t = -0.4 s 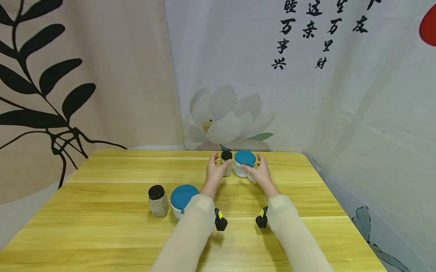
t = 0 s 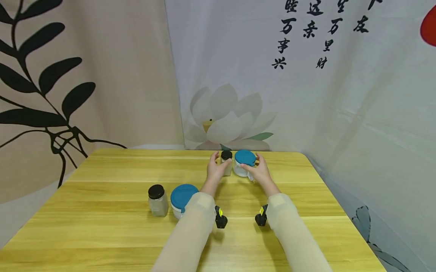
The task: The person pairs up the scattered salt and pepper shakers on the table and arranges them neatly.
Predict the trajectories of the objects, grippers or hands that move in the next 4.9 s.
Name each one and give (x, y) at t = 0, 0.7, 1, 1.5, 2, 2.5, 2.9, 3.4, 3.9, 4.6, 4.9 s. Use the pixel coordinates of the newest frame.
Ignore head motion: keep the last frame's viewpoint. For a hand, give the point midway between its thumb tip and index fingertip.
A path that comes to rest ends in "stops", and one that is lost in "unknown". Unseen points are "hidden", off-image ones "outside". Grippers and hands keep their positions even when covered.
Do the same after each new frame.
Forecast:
seasoning jar with blue lid: (245, 162) (244, 162) (244, 162) (245, 163) (245, 163) (246, 164) (247, 164) (248, 163) (249, 163) (255, 163) (257, 164)
right hand: (246, 158) (243, 157) (243, 157) (243, 157) (243, 157) (244, 158) (244, 158) (246, 158) (247, 157) (252, 157) (254, 158)

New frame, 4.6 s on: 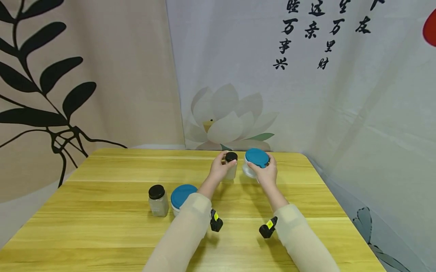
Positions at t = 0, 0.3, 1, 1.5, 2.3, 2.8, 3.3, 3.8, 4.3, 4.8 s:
small glass shaker with black cap: (231, 165) (231, 166) (233, 168) (234, 169) (235, 175) (237, 181) (235, 184) (235, 188) (237, 192) (237, 194)
seasoning jar with blue lid: (256, 163) (258, 165) (261, 166) (264, 170) (267, 178) (267, 182) (266, 185) (266, 188) (266, 192) (267, 194)
left hand: (228, 156) (229, 156) (231, 157) (231, 159) (232, 165) (236, 171) (233, 175) (234, 178) (236, 183) (236, 185)
right hand: (253, 157) (255, 158) (259, 160) (263, 164) (266, 172) (266, 177) (265, 180) (264, 184) (265, 187) (266, 190)

